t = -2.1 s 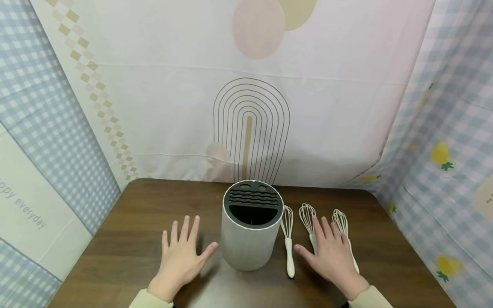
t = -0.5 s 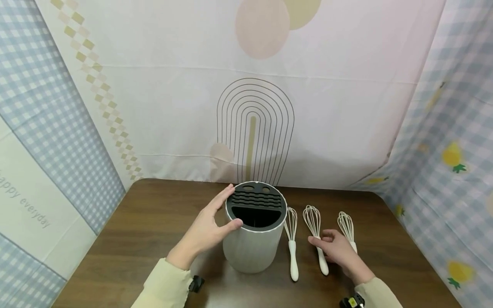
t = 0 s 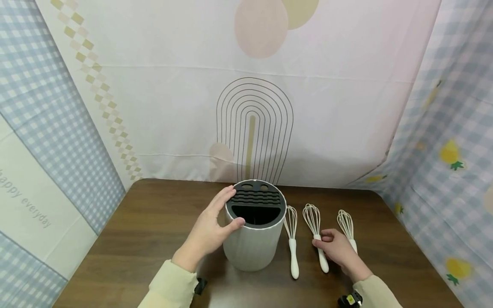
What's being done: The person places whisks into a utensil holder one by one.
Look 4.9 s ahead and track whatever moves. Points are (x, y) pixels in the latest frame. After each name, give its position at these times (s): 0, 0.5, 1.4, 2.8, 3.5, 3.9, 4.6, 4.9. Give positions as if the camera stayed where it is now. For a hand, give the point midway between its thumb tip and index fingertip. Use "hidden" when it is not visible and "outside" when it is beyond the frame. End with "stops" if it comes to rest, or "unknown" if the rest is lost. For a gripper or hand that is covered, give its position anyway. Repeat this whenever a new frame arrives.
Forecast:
white whisk: (317, 235) (317, 236) (319, 221) (316, 178) (288, 185) (280, 189) (267, 198) (255, 207)
right hand: (318, 236) (318, 239) (318, 224) (312, 184) (285, 189) (279, 191) (269, 198) (265, 202)

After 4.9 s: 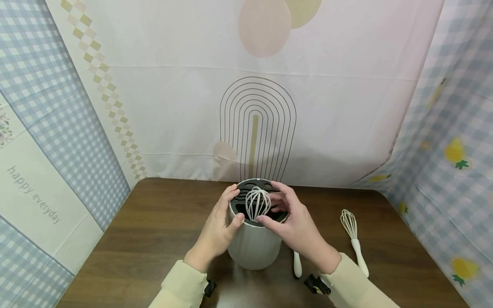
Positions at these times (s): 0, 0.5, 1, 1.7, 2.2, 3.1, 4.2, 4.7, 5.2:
white whisk: (257, 204) (247, 202) stops
white whisk: (297, 258) (297, 258) (297, 258) (297, 258) (296, 238) (296, 238) (314, 208) (327, 187) (344, 183)
right hand: (267, 200) (281, 198) (305, 202) (303, 227) (298, 236) (298, 240) (314, 210) (323, 194) (335, 189)

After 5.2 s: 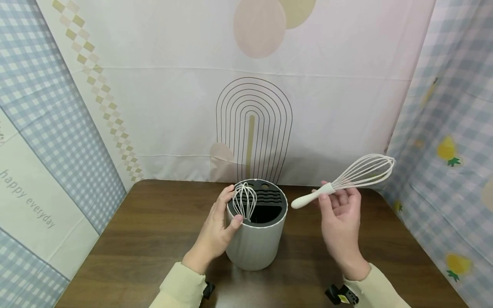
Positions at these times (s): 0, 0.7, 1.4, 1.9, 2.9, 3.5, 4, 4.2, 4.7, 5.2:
white whisk: (339, 183) (303, 187) (283, 196) (270, 202) (264, 208) stops
right hand: (331, 188) (303, 188) (287, 193) (277, 200) (276, 203) (308, 208) (342, 222) (351, 226) (356, 234) (355, 238)

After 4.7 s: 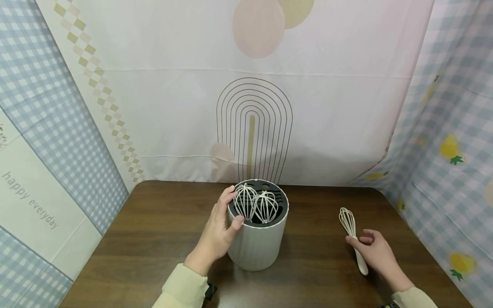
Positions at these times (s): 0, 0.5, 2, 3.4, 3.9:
white whisk: (354, 238) (354, 239) (340, 204) (296, 179) (291, 185)
right hand: (358, 233) (357, 237) (337, 209) (294, 186) (289, 190)

